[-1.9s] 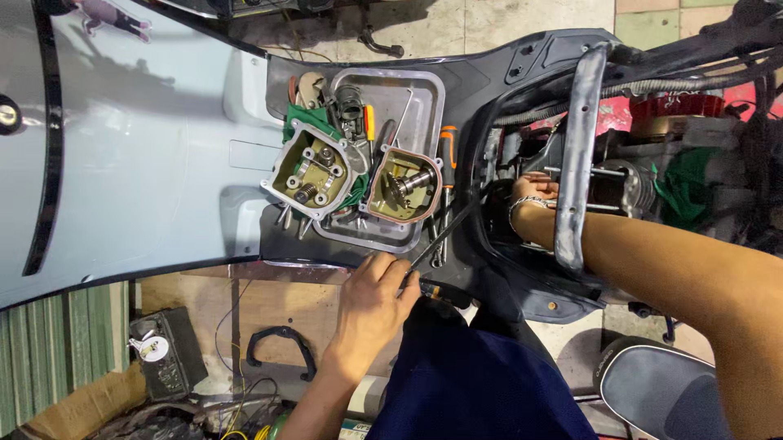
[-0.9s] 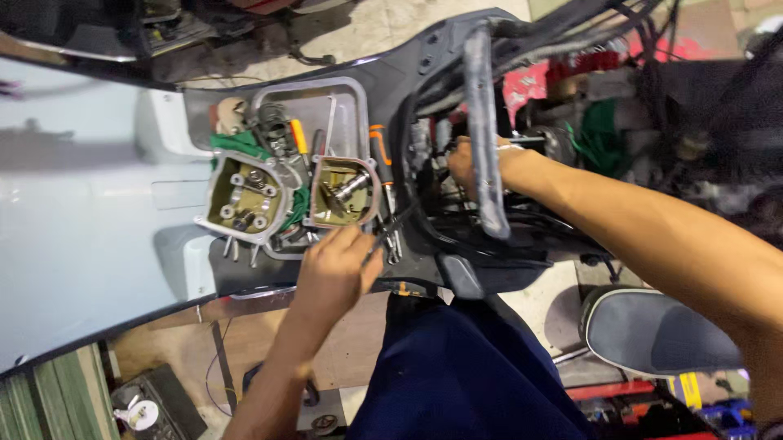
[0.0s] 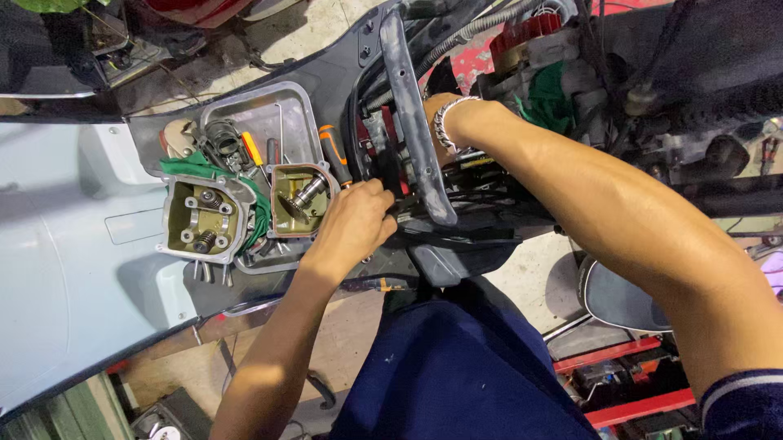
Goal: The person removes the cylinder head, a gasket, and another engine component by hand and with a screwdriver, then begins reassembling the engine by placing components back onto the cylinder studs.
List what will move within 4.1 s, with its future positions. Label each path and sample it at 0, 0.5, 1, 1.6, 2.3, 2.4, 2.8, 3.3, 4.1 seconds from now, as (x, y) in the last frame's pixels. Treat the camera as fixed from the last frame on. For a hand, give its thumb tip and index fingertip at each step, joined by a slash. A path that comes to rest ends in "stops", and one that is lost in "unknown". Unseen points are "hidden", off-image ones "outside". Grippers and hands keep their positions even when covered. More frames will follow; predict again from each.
left hand: (391, 220)/(384, 210) (416, 194)/(408, 183) (414, 176)/(411, 175) (417, 183)/(411, 175) (442, 162)/(410, 154) (446, 161)/(407, 151) (439, 160)/(408, 148) (442, 150)/(436, 148) (430, 147)/(442, 150)
right hand: (440, 162)/(431, 139) (441, 159)/(439, 140) (437, 159)/(431, 138) (433, 160)/(424, 133) (443, 167)/(421, 137) (443, 167)/(420, 138) (437, 157)/(413, 129) (428, 153)/(406, 117) (435, 152)/(413, 124)

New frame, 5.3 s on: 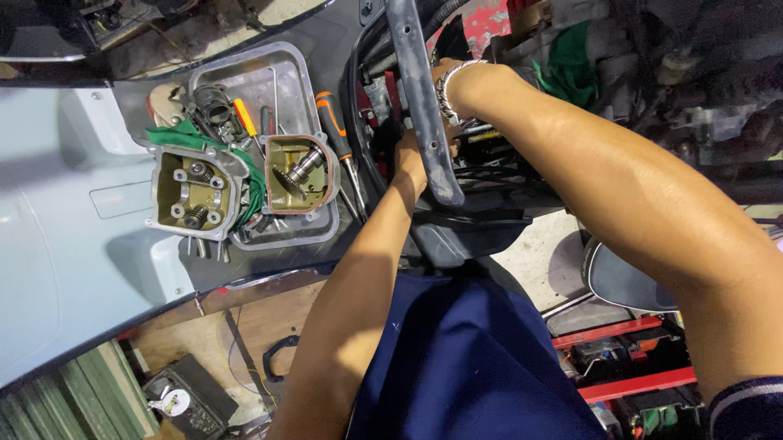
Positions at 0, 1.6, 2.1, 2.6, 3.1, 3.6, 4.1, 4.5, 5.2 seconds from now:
long black timing chain guide: hidden hidden hidden hidden hidden (444, 147) (453, 149) (448, 149) (380, 178)
left hand: (437, 132)/(441, 137) (464, 146)/(459, 147) (468, 125)/(473, 127) (474, 120)/(468, 119) (476, 115)/(467, 116) (433, 167)/(429, 162) (443, 171)/(444, 163) (444, 167)/(443, 161) (385, 164)/(394, 165)
right hand: (465, 113)/(444, 93) (405, 122)/(385, 102) unknown

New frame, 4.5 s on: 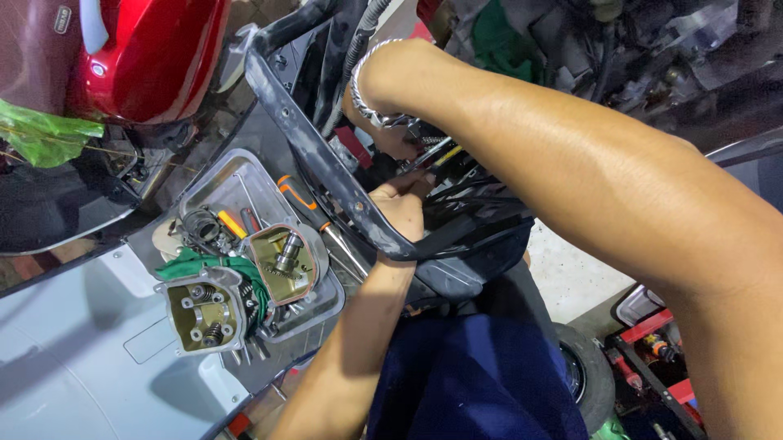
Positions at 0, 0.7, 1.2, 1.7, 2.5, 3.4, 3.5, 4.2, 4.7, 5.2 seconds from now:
long black timing chain guide: (425, 159) (358, 223) (297, 282) (285, 283) (445, 58) (445, 48) (442, 45) (443, 49) (439, 51) (439, 59)
metal cylinder head gasket: hidden hidden hidden hidden (468, 109) (480, 112) (477, 109) (480, 108) (464, 110) (429, 132)
left hand: (428, 179)/(426, 173) (361, 205)/(371, 203) (253, 324)/(253, 319) (238, 333)/(239, 327) (364, 119)/(372, 117) (473, 155)/(436, 71) (473, 155)/(436, 75) (468, 156)/(439, 74) (461, 165)/(437, 79) (451, 169)/(419, 83)
right hand: (419, 145)/(395, 118) (416, 153)/(396, 132) (397, 162)/(374, 147) (392, 206)/(395, 199) (470, 71)/(479, 37) (486, 53)/(507, 30) (487, 55)/(505, 29) (501, 40)/(504, 36) (499, 43)/(500, 36) (497, 45)/(498, 37)

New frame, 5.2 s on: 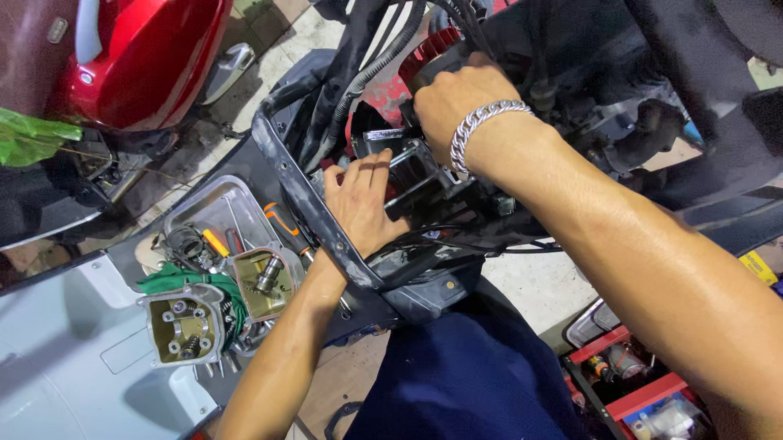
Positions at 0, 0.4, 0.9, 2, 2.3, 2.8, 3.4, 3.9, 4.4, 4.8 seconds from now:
long black timing chain guide: (404, 133) (409, 138) (406, 139) (407, 145) (411, 148) (407, 152) (408, 151) (386, 167) (311, 223) (292, 237)
metal cylinder head gasket: (394, 189) (382, 200) (366, 204) (365, 197) (374, 202) (362, 199) (312, 228) (274, 260) (258, 271) (258, 271)
left hand: (413, 217)/(388, 149) (394, 230)/(374, 163) (383, 234)/(356, 162) (397, 226)/(362, 168) (378, 186)/(368, 174) (367, 191)/(352, 181) (321, 220)/(307, 203) (283, 258)/(241, 245) (306, 240)/(297, 225) (276, 252)/(285, 257)
right hand: (449, 128)/(450, 121) (450, 134)/(451, 127) (436, 144)/(449, 126) (438, 152)/(449, 131) (437, 156)/(450, 132) (436, 156)/(447, 136) (430, 160)/(439, 137) (396, 178)/(402, 162) (365, 202)/(364, 183) (353, 208)/(339, 180)

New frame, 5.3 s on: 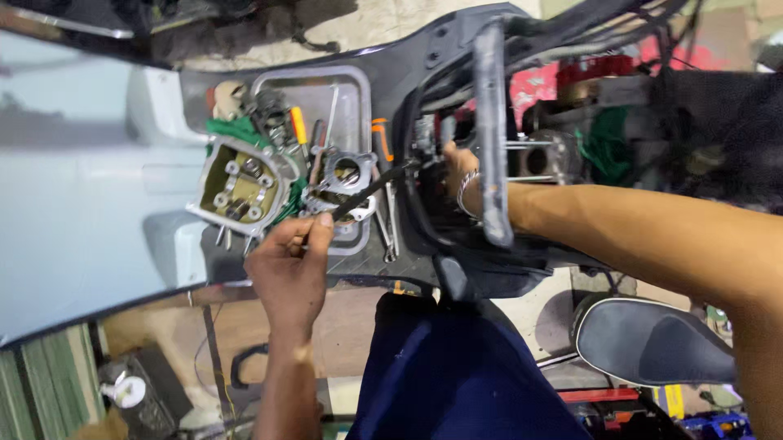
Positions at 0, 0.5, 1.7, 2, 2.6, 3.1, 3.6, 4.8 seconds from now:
long black timing chain guide: (366, 193) (336, 201) (440, 199) hidden hidden hidden hidden hidden
left hand: (325, 218)/(323, 226) (297, 232)/(298, 237) (443, 199)/(432, 209) (446, 198)/(440, 209) (452, 200)/(450, 201) (449, 207)/(449, 208) (481, 191)/(482, 188) (479, 194)/(476, 192)
right hand: (453, 203)/(451, 186) (465, 208)/(459, 195) (482, 183)/(468, 158) (479, 183)/(469, 159) (475, 187)/(472, 153) (479, 192)/(470, 159) (477, 179)/(470, 153) (483, 185)/(479, 162)

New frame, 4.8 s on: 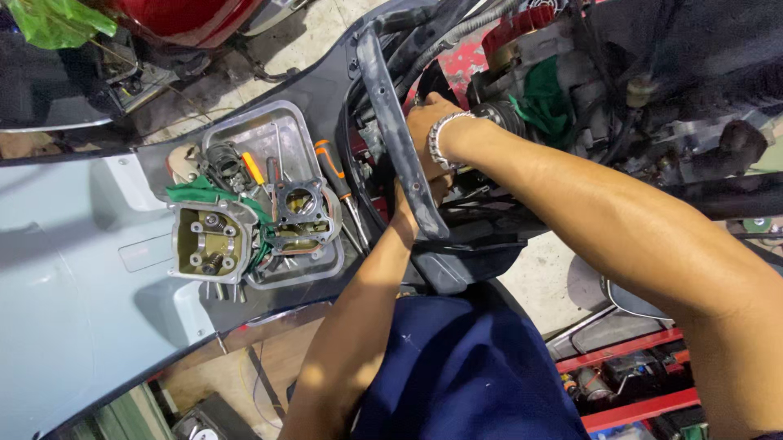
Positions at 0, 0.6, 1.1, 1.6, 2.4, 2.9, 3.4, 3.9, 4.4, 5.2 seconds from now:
metal cylinder head gasket: (301, 210) (301, 210) (301, 210) (301, 210) (301, 210) (301, 210) (312, 212) (329, 230) (377, 196) (418, 176)
left hand: (445, 179)/(442, 177) (451, 176)/(443, 173) (450, 176)/(443, 172) (408, 196)/(393, 165) (302, 231)/(295, 215) (303, 241)/(243, 225) (334, 217)/(277, 202) (349, 248)/(303, 211) (400, 214)/(374, 166) (433, 194)/(419, 136)
right hand: (435, 172)/(426, 151) (431, 174)/(421, 152) (435, 182)/(422, 158) (427, 192)/(409, 174) (417, 183)/(414, 178) (415, 178)/(410, 176) (416, 177)/(410, 173) (409, 195)/(410, 190) (487, 161)/(485, 115) (488, 208)/(491, 173)

